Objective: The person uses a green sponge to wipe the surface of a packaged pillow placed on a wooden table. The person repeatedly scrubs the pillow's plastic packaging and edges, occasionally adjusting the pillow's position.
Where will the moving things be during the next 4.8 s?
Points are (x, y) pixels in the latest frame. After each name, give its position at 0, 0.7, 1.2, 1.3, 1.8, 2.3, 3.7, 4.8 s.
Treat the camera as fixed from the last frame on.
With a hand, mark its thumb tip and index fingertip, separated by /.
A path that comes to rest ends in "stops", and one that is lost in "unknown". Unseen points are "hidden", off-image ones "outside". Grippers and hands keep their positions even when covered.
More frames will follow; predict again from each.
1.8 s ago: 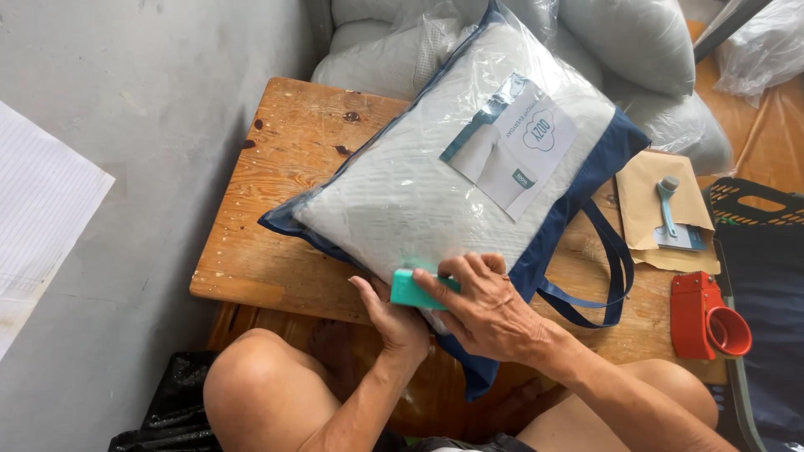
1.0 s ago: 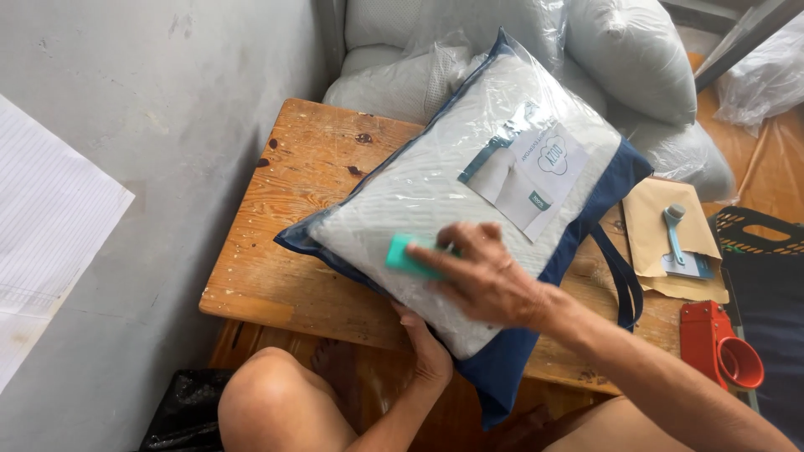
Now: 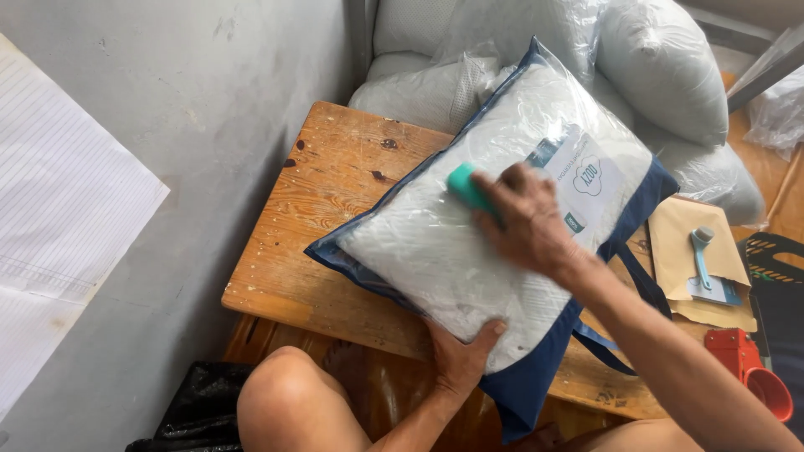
green sponge brush: (474, 191) (401, 240) (406, 214) (409, 185) (400, 192) (329, 342) (408, 249) (455, 229)
left hand: (502, 321)/(429, 288) (504, 323)/(431, 284) (507, 324)/(430, 293) (510, 323)/(433, 289) (512, 326)/(436, 290) (499, 332)/(461, 309) (505, 320)/(463, 281) (486, 304)/(423, 275)
right hand: (478, 208)/(472, 180) (412, 258)/(395, 228) (412, 229)/(395, 208) (416, 191)/(402, 179) (383, 194)/(413, 202) (339, 356)/(337, 328) (424, 273)/(410, 221) (458, 252)/(466, 211)

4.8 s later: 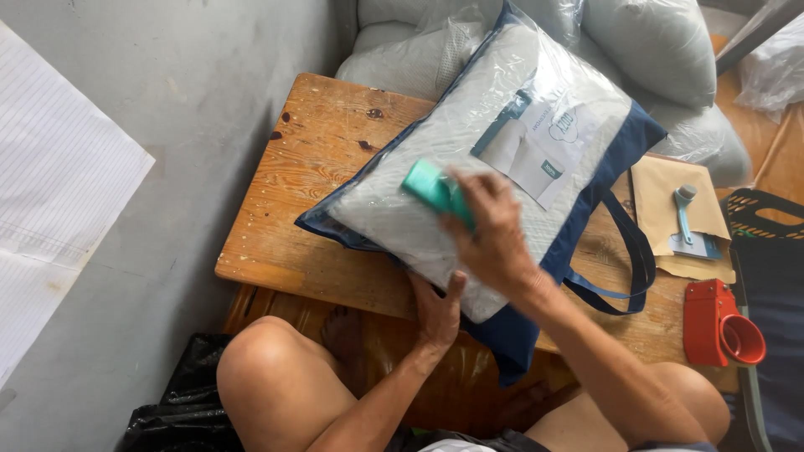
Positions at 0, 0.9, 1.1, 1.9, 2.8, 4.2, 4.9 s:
green sponge brush: (437, 192) (555, 163) (559, 137) (607, 148) (576, 219) (524, 246) (393, 272)
left hand: (470, 265)/(410, 241) (358, 238)/(340, 248) (408, 205)/(404, 175) (501, 184)/(509, 144) (510, 180)/(513, 143) (493, 150)/(491, 120) (378, 180)/(377, 178)
right hand: (442, 214)/(447, 173) (553, 186)/(571, 144) (553, 157)/(571, 129) (601, 159)/(617, 137) (567, 236)/(588, 208) (518, 267)/(524, 228) (406, 287)/(387, 257)

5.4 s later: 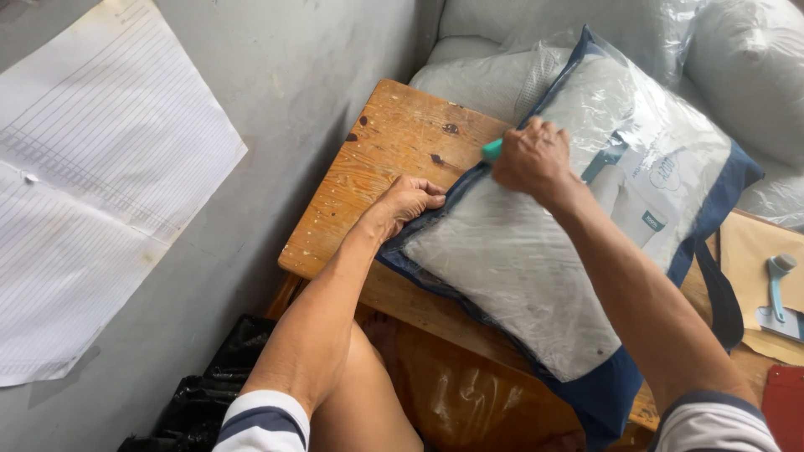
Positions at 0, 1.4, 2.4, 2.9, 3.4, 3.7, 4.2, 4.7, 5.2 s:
green sponge brush: (498, 149) (422, 323) (560, 316) (587, 252) (598, 284) (575, 316) (614, 302) (683, 263) (619, 324)
white pillow in clear and navy bag: (584, 223) (586, 217) (603, 194) (605, 180) (609, 182) (612, 182) (606, 183) (605, 182) (606, 189)
left hand: (443, 196)/(443, 189) (484, 222)/(449, 211) (584, 235)/(582, 173) (596, 215)/(592, 156) (594, 221)/(592, 156) (593, 220)/(592, 158) (589, 218)/(592, 158) (595, 220)/(592, 160) (596, 222)/(594, 163)
right hand: (500, 169)/(511, 152) (427, 347)/(434, 311) (564, 332)/(574, 306) (584, 270)/(603, 240) (600, 303)/(618, 272) (603, 333)/(583, 307) (632, 318)/(634, 291) (671, 283)/(716, 252) (620, 339)/(629, 312)

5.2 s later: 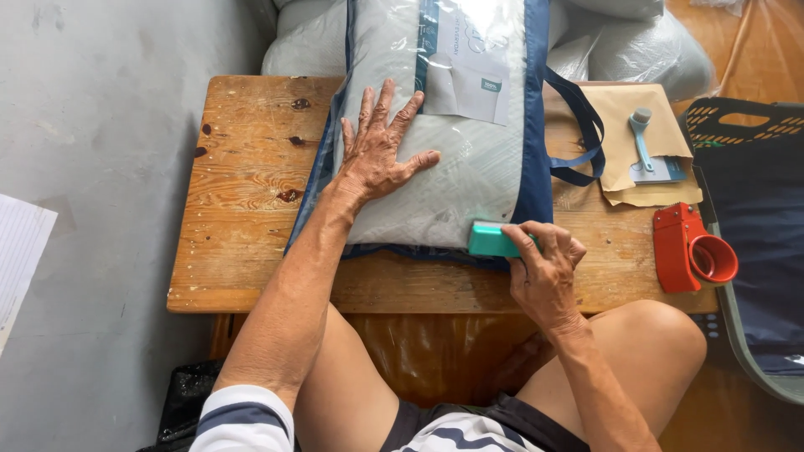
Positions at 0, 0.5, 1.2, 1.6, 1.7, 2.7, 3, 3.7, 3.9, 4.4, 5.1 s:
green sponge brush: (501, 241) (517, 185) (436, 260) (501, 139) (457, 205) (491, 264) (463, 288) (399, 254) (392, 266) (379, 177) (347, 183)
left hand: (441, 154)/(421, 95) (438, 153)/(417, 94) (415, 132)/(414, 95) (419, 132)/(417, 94) (418, 132)/(416, 95) (421, 135)/(419, 97) (416, 134)/(414, 97) (394, 104)/(414, 91) (389, 102)/(412, 90) (337, 147)/(331, 149) (332, 144)/(331, 152)
right hand: (508, 254)/(504, 227) (518, 203)/(533, 164) (461, 270)/(437, 251) (505, 166)/(512, 124) (469, 224)/(462, 189) (515, 269)/(492, 257) (487, 299)/(459, 271) (416, 264)/(396, 250) (407, 280)/(393, 257) (387, 195)/(381, 164) (358, 204)/(345, 170)

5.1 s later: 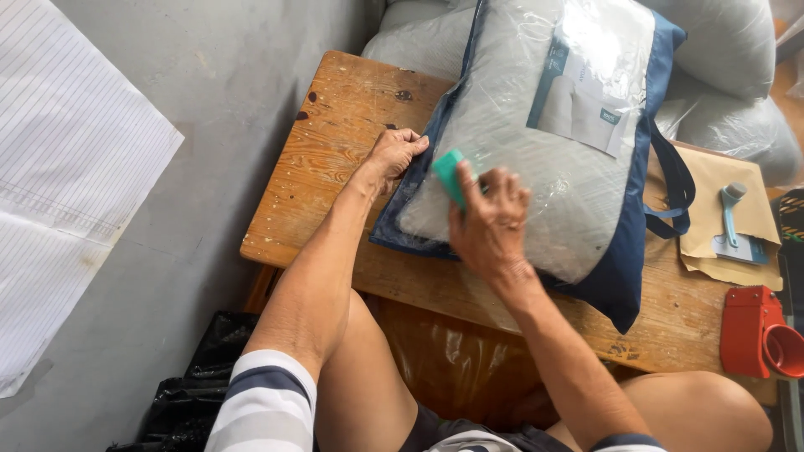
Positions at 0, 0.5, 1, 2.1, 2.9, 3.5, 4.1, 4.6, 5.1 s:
green sponge brush: (456, 178) (446, 162) (388, 283) (458, 216) (451, 218) (431, 236) (427, 249) (520, 266) (537, 270)
white pillow in clear and navy bag: (543, 144) (548, 141) (544, 142) (547, 139) (551, 136) (555, 135) (558, 139) (560, 139) (560, 133)
left hand: (426, 139)/(422, 146) (435, 136)/(430, 146) (423, 132)/(415, 154) (407, 186)/(406, 181) (398, 193)/(398, 189) (387, 202)/(380, 206) (406, 235)/(393, 244) (419, 237)/(419, 250) (440, 249)/(442, 259)
right hand: (458, 201)/(460, 166) (444, 186)/(451, 148) (395, 306)/(390, 267) (448, 233)/(473, 195) (445, 234)/(465, 200) (425, 257)/(446, 227) (421, 268)/(445, 228) (498, 273)/(553, 247) (516, 276)/(556, 263)

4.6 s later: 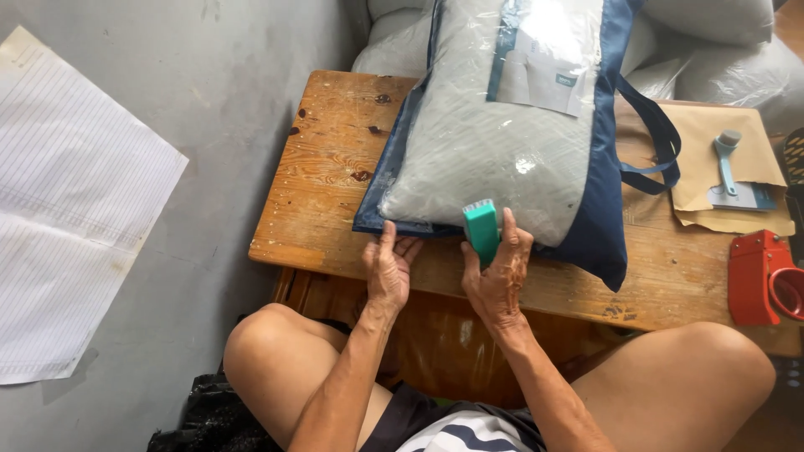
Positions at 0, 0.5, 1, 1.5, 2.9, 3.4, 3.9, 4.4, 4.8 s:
green sponge brush: (482, 234) (503, 236) (530, 235) (542, 242) (712, 267) (645, 195) (597, 244) (486, 293) (570, 159)
white pillow in clear and navy bag: (506, 110) (509, 106) (512, 108) (508, 108) (469, 148) (487, 130) (488, 133) (481, 135) (481, 138)
left hand: (390, 221)/(394, 233) (415, 230)/(418, 240) (446, 235)/(449, 242) (487, 239)/(496, 248) (344, 234)/(336, 232) (427, 191)/(389, 180) (463, 229)/(399, 184) (415, 219)/(364, 209) (433, 223)/(384, 210)
right hand: (466, 244)/(507, 211) (485, 246)/(518, 227) (513, 246)/(547, 230) (529, 254)/(562, 239) (672, 258)/(724, 268) (629, 204)/(660, 181) (575, 263)/(604, 218) (490, 318)/(488, 273) (556, 176)/(588, 143)

